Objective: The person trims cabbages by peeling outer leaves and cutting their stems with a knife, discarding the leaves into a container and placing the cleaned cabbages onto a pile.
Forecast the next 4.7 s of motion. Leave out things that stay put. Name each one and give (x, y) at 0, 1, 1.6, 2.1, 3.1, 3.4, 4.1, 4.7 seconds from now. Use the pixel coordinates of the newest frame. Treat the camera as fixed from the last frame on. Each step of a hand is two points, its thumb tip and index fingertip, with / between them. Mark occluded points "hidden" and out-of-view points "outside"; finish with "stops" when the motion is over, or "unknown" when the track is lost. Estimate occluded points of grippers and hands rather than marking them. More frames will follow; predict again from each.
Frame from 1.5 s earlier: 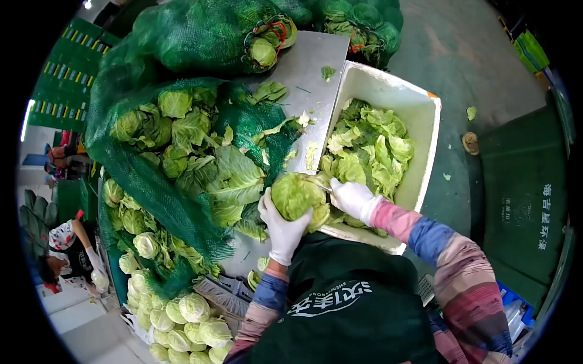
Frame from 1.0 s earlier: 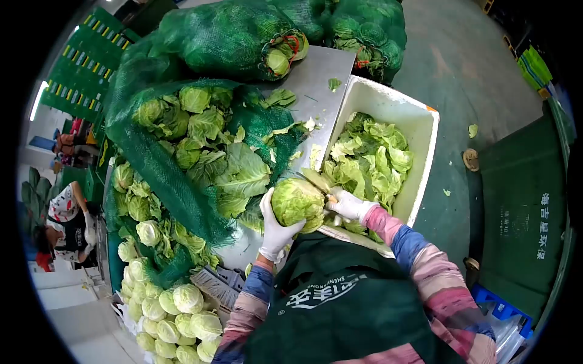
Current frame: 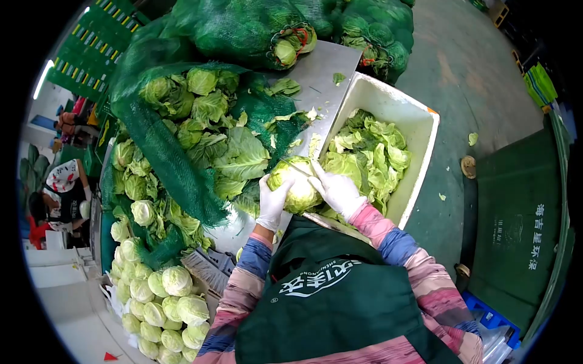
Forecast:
small knife: (304, 171) (284, 163) (286, 165) (290, 150) (282, 161) (266, 165) (296, 153) (300, 161)
large cabbage: (295, 184) (280, 189) (279, 189) (286, 189) (283, 188) (284, 191) (288, 186) (289, 171)
left hand: (291, 178)/(272, 174) (272, 188)/(258, 190) (287, 193)/(258, 180) (295, 203)/(258, 183) (288, 202)/(258, 179) (288, 204)/(259, 179) (282, 200)/(258, 159) (299, 189)/(272, 155)
right hand: (313, 182)/(314, 165) (294, 170)/(302, 165) (291, 179)/(293, 159) (292, 159)/(301, 149) (286, 180)/(289, 157) (278, 169)/(294, 164) (300, 164)/(310, 164) (302, 172)/(310, 154)

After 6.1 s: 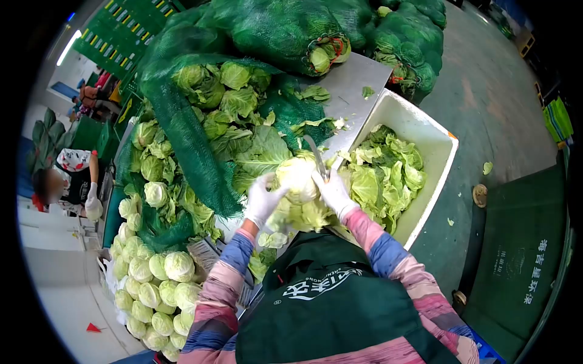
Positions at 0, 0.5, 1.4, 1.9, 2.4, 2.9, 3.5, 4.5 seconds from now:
small knife: (317, 157) (303, 170) hidden hidden hidden (297, 158) (300, 165) (359, 171)
large cabbage: (297, 179) (299, 179) (288, 190) (284, 190) (286, 191) (300, 196) (291, 198) (155, 219)
left hand: (291, 192)/(267, 170) (313, 185)/(278, 161) (301, 205)/(263, 179) (293, 203)/(271, 178) (299, 210)/(271, 178) (308, 218)/(279, 181) (306, 209)/(268, 191) (137, 231)/(148, 213)
right hand: (312, 172)/(323, 175) (311, 183)/(325, 182) (301, 180)/(323, 176) (299, 180)/(318, 167) (320, 176)/(331, 157) (314, 170)/(315, 163) (313, 177)/(312, 174) (357, 186)/(359, 182)

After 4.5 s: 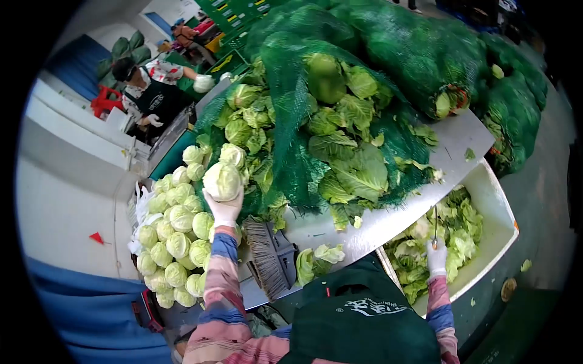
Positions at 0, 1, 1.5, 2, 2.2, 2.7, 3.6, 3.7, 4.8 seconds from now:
small knife: (435, 227) (412, 238) (404, 232) (406, 185) (437, 199) (421, 200) (406, 229) (405, 226) (425, 215)
large cabbage: (222, 181) (233, 158) stops
small cabbage: (324, 122) (298, 110) (298, 116) (365, 191) (400, 215) (392, 229) (379, 222) stops
left hand: (203, 189)/(222, 176) (290, 96)/(275, 92) (306, 117)/(282, 92) (370, 200)/(357, 168) (398, 232)/(395, 198) (402, 249)/(401, 210) (390, 240)/(378, 204) (395, 236)/(381, 203) (389, 223)/(378, 209)
right hand: (428, 240)/(430, 237) (406, 244)/(408, 237) (403, 236)/(406, 231) (400, 202)/(394, 212) (423, 212)/(421, 220) (424, 217)/(425, 218) (405, 242)/(409, 241) (406, 240)/(411, 240) (421, 230)/(424, 228)

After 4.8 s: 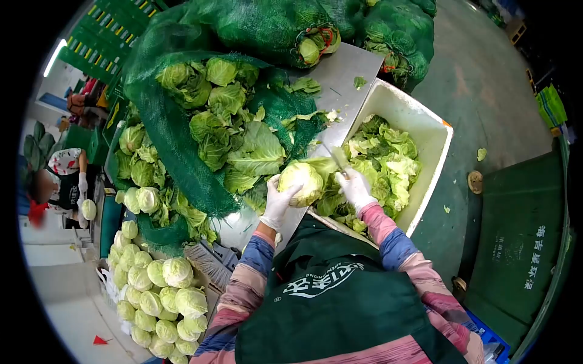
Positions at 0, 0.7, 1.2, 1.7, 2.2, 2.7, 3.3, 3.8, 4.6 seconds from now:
small knife: (333, 158) (310, 149) (302, 149) (316, 161) (322, 159) (325, 164) (329, 170) (345, 165) (369, 158)
small cabbage: (301, 184) (304, 182) (303, 183) (302, 179) (309, 178) (302, 188) (301, 178) (313, 169) (310, 176)
left hand: (299, 184)/(285, 177) (303, 186)/(290, 166) (303, 190)/(290, 167) (302, 180)/(283, 176) (313, 179)/(290, 176) (303, 197)/(292, 184) (295, 185)/(300, 187) (329, 187)/(305, 149) (318, 198)/(295, 159)
right hand: (336, 174)/(340, 170) (316, 160)/(319, 145) (310, 156)/(318, 153) (321, 176)/(332, 156) (328, 172)/(334, 164) (306, 172)/(330, 161) (320, 175)/(326, 168) (325, 173)/(335, 162) (360, 169)/(363, 168)

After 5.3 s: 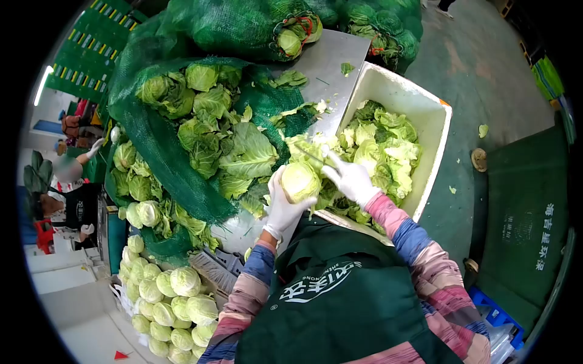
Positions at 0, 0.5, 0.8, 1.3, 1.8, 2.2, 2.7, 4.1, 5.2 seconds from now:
small knife: (313, 157) (291, 177) (324, 140) (355, 131) (290, 149) (305, 155) (304, 147) (310, 158) (312, 161)
small cabbage: (300, 181) (297, 179) (296, 181) (277, 180) (278, 172) (295, 175) (302, 173) (305, 165) (309, 169)
left hand: (314, 202)/(281, 167) (308, 194)/(285, 166) (308, 198)/(283, 169) (250, 186)/(279, 173) (254, 177)/(287, 166) (310, 191)/(275, 166) (316, 191)/(281, 161) (324, 177)/(292, 149) (322, 193)/(296, 149)
right hand: (325, 173)/(330, 153) (310, 179)/(301, 162) (326, 150)/(327, 139) (353, 146)/(354, 141) (289, 179)/(292, 144) (311, 165)/(315, 164) (310, 153)/(312, 145) (318, 171)/(326, 153) (321, 177)/(333, 154)

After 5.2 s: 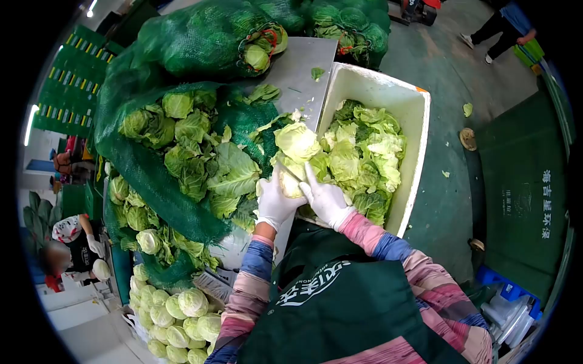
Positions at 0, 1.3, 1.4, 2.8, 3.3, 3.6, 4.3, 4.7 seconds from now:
small knife: (291, 172) (293, 161) (300, 154) hidden (328, 164) (322, 173) (294, 183) (293, 180)
small cabbage: (291, 180) (288, 200) (283, 200) (253, 204) (177, 236) (152, 287) hidden hidden
leafy green cabbage: (192, 180) (192, 180) (192, 180) (192, 180) (192, 180) (192, 180) (195, 177) (200, 169)
left hand: (306, 201)/(274, 162) (296, 212)/(269, 189) (294, 215)/(267, 192) (234, 213)/(252, 192) (164, 246)/(172, 224) (143, 296)/(148, 288) (177, 157)/(173, 170) (204, 175)/(185, 161)
right hand: (303, 186)/(311, 161) (298, 179)/(303, 141) (302, 174)/(318, 137) (308, 169)/(309, 157) (328, 177)/(329, 170) (321, 189)/(321, 183) (301, 198)/(303, 195) (303, 189)/(314, 180)

